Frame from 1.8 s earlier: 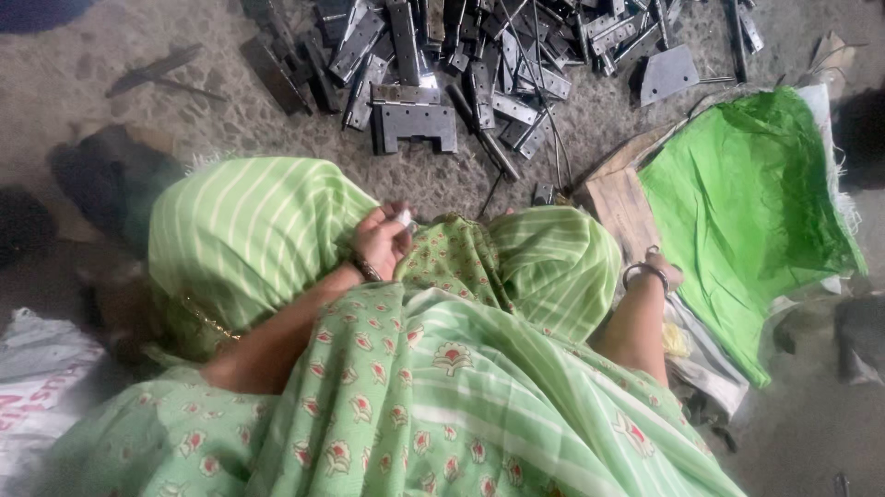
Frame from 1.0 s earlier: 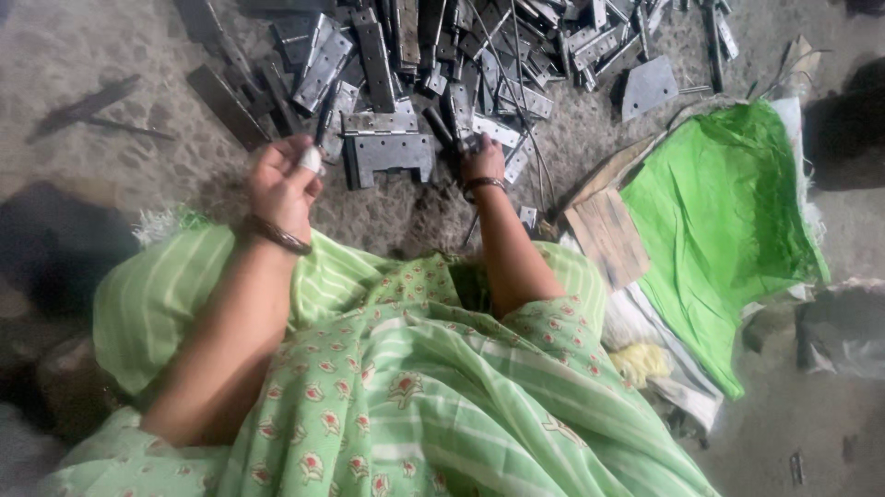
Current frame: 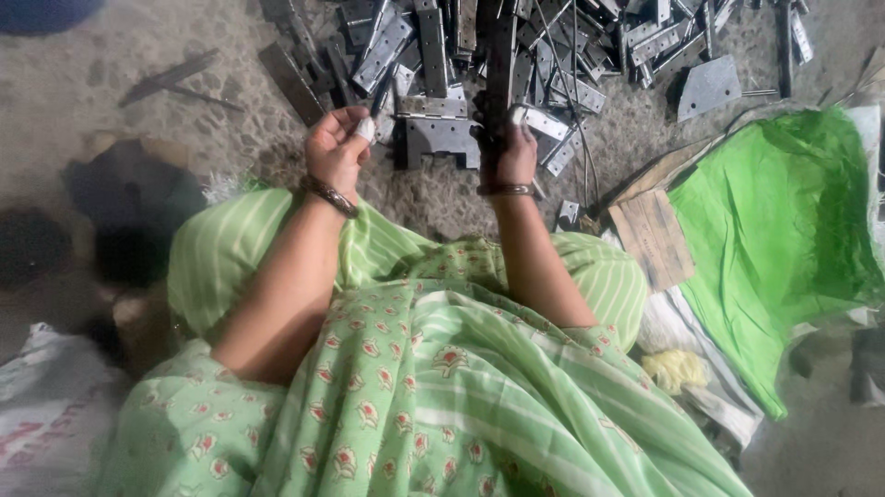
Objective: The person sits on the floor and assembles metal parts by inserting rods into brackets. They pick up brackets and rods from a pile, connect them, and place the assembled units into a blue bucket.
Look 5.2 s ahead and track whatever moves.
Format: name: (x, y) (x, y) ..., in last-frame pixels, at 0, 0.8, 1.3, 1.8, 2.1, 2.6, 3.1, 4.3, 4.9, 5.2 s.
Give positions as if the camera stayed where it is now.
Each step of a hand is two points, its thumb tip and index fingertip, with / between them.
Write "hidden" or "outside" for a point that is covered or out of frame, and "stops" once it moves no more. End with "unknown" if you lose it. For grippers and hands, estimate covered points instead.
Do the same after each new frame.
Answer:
steel hinge with pin: (498, 72) (462, 136) (346, 121) (326, 113) (322, 107) (340, 114) (337, 118) (331, 126) (337, 136) (334, 128)
steel hinge with pin: (431, 108) (431, 108) (431, 108) (425, 121) (429, 96) (485, 95) (457, 143) (338, 117) (339, 123) (334, 114)
steel hinge with pin: (431, 52) (431, 52) (431, 52) (431, 52) (431, 52) (431, 52) (431, 52) (433, 76) stops
left hand: (370, 124)/(363, 113) (388, 141)/(379, 124) (365, 126)/(353, 103) (338, 111)/(315, 87) (339, 108)/(319, 82) (349, 111)/(350, 92) (349, 123)/(348, 98) (360, 119)/(337, 100) (367, 124)/(344, 109) (357, 118)/(328, 115)
right hand: (513, 122)/(500, 113) (467, 169)/(463, 153) (451, 128)/(456, 107) (457, 130)/(453, 104) (461, 125)/(457, 109) (482, 142)/(472, 134) (460, 164)/(463, 160) (437, 117)/(453, 95) (431, 123)/(449, 102) (454, 107)/(454, 83)

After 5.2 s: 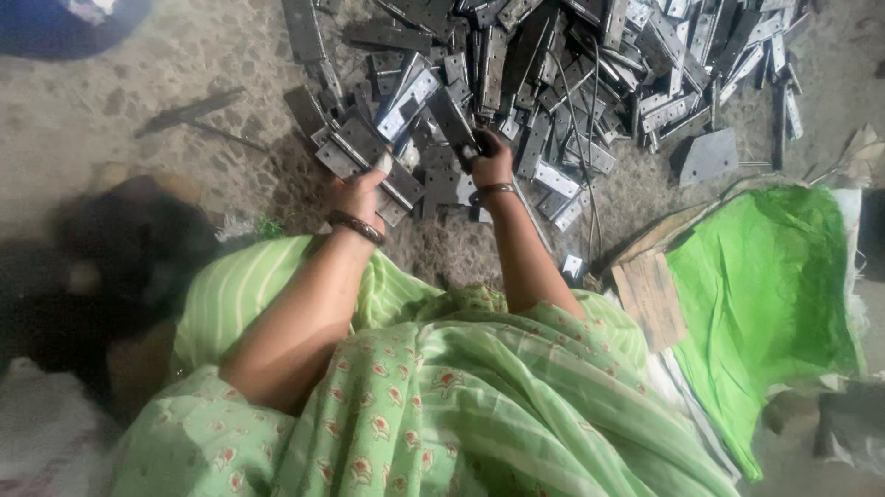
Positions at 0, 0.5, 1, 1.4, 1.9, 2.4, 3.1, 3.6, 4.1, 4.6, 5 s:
steel hinge with pin: (455, 128) (491, 153) (485, 186) (487, 186) (479, 161) (381, 156) (375, 158) (370, 164) (370, 167) hidden hidden
steel hinge with pin: (457, 152) (457, 152) (457, 152) (457, 152) hidden hidden (457, 147) (478, 195) (484, 182) (406, 154) (387, 145)
left hand: (385, 162)/(355, 157) (377, 168)/(355, 152) (377, 174)/(363, 153) (377, 171)/(366, 149) (378, 160)/(359, 148) (373, 158)/(364, 138) (371, 153)/(352, 142) (370, 157)/(354, 147) (372, 162)/(359, 153) (402, 169)/(391, 157) (349, 153)/(357, 141)
right hand: (473, 152)/(475, 130) (496, 190)/(485, 187) (487, 210)/(480, 204) (483, 215)/(480, 204) (489, 207)/(491, 192) (462, 155)/(461, 134) (484, 158)/(469, 135) (484, 212)/(477, 201) (492, 208)/(488, 193) (443, 184)/(445, 166) (441, 147)/(429, 132)

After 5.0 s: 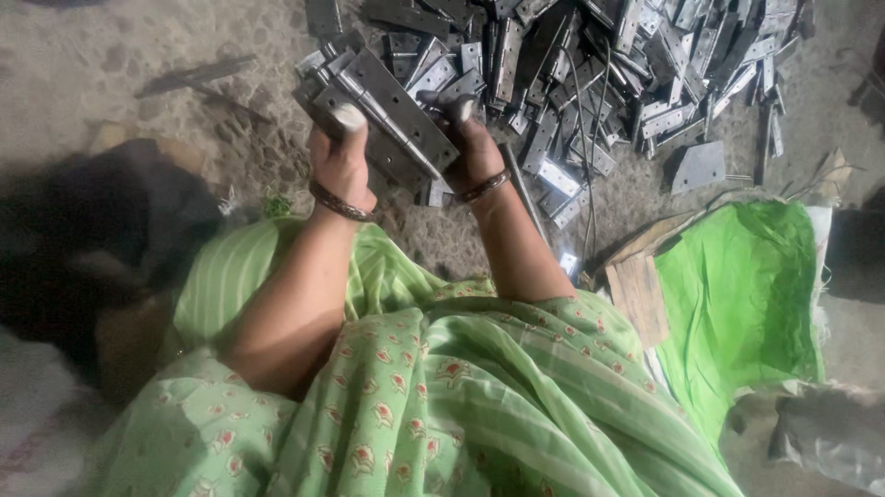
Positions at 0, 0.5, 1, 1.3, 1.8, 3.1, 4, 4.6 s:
thick steel rod: (524, 193) (524, 193) (524, 193) (524, 193) (524, 193) (524, 193) (502, 177) (570, 182)
steel hinge with pin: (362, 127) (326, 129) (332, 124) (336, 133) (338, 134) (394, 153) (463, 159) (459, 164)
steel hinge with pin: (391, 110) (331, 111) (337, 113) (342, 126) (346, 129) hidden hidden hidden
steel hinge with pin: (416, 138) (414, 145) (483, 129) (467, 181) (479, 163) (399, 145) hidden hidden
left hand: (354, 113)/(361, 103) (318, 99)/(314, 86) (322, 93)/(338, 87) (323, 102)/(337, 93) (332, 104)/(344, 101) (381, 142)/(405, 138) (461, 171)/(465, 143) (460, 180)/(459, 149)
right hand: (444, 121)/(431, 104) (420, 170)/(412, 156) (477, 158)/(486, 120) (475, 198)/(474, 181) (485, 177)/(474, 170) (418, 220)/(412, 188) (509, 211)/(517, 196) (538, 219)/(536, 205)

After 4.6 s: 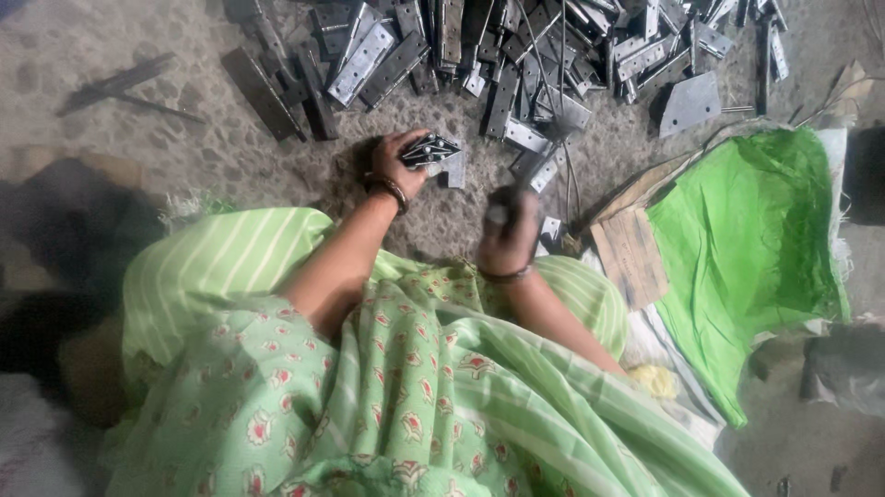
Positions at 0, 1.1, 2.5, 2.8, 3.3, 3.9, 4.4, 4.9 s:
thick steel rod: (532, 168) (538, 168) (484, 155) stops
steel hinge with pin: (429, 149) (433, 147) outside hidden hidden hidden hidden hidden
steel hinge with pin: (314, 97) (314, 97) (314, 97) (314, 97) (314, 97) (323, 76) (333, 83) (458, 171)
left hand: (432, 166)/(427, 133) (425, 158)/(430, 130) outside unknown
right hand: (508, 208)/(505, 192) (498, 202)/(495, 193) (516, 161)/(527, 149) (497, 163)/(502, 140) (483, 127)/(485, 108) (367, 122)/(373, 98) (387, 111)/(380, 107) (454, 179)/(451, 166)

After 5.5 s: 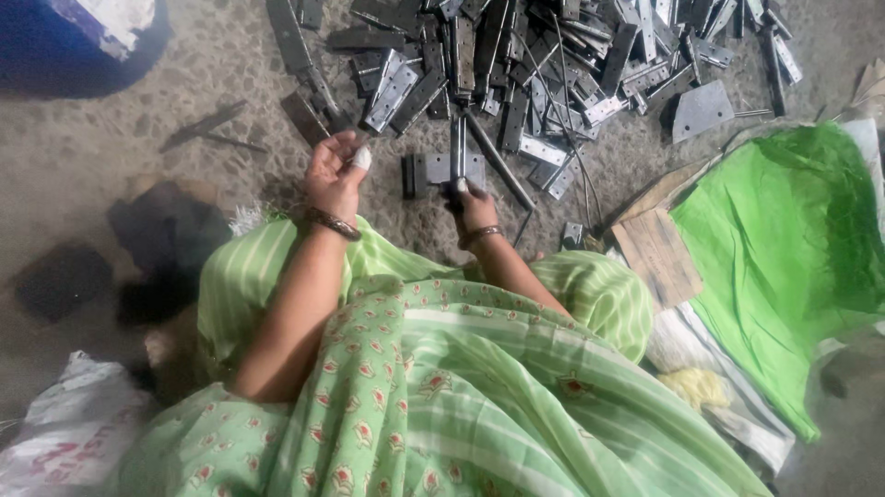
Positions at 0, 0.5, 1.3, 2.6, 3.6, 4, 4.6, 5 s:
steel hinge with pin: (459, 152) (450, 142) (455, 157) (234, 71) (275, 117) (290, 127) (278, 134) (286, 134)
steel hinge with pin: hidden hidden hidden (430, 59) (477, 134) (471, 167) (458, 162) (392, 93)
left hand: (366, 156)/(350, 135) (372, 159)/(357, 140) (375, 159)/(362, 140) (303, 102)/(280, 82) (260, 122)/(289, 88) (255, 127)/(282, 93) (244, 135)/(272, 97) (292, 125)/(327, 107)
right hand: (461, 192)/(456, 179) (462, 193)/(466, 181) (463, 195)/(467, 186) (428, 117)/(414, 79) (496, 151)/(481, 149) (476, 192)/(472, 189) (476, 185)/(474, 173) (420, 147)/(418, 122)

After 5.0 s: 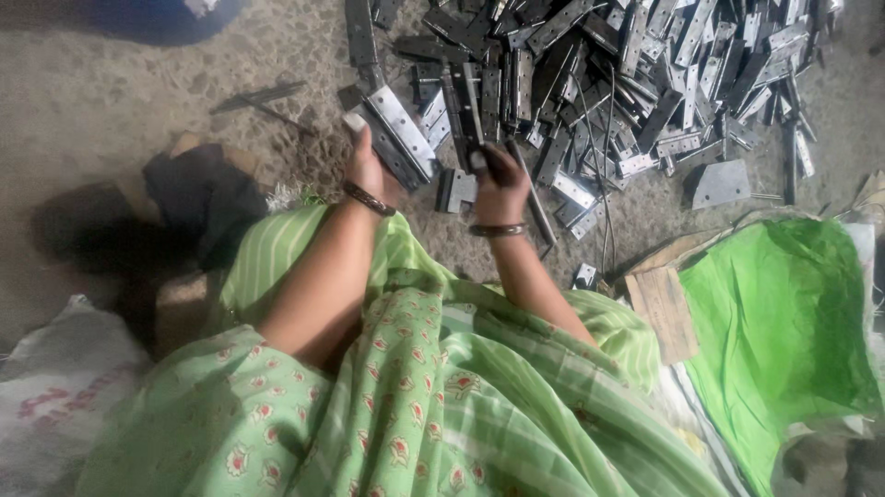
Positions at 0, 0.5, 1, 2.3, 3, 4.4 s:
steel hinge with pin: (394, 137) (368, 119) hidden hidden hidden hidden
steel hinge with pin: (463, 113) (386, 102) (311, 105) hidden hidden hidden
steel hinge with pin: (456, 115) (456, 115) (461, 125) (359, 121) hidden hidden
steel hinge with pin: hidden hidden hidden (468, 140) (420, 140) (311, 101)
left hand: (360, 121)/(395, 112) (385, 118)/(387, 80) (311, 100)/(310, 64) (381, 111)/(357, 89) (431, 140)/(420, 118) (329, 105)/(308, 69)
right hand: (476, 167)/(480, 144) (464, 159)/(457, 137) (452, 148)/(469, 135) (474, 150)/(472, 143) (478, 162)/(449, 135) (467, 141)/(465, 120)

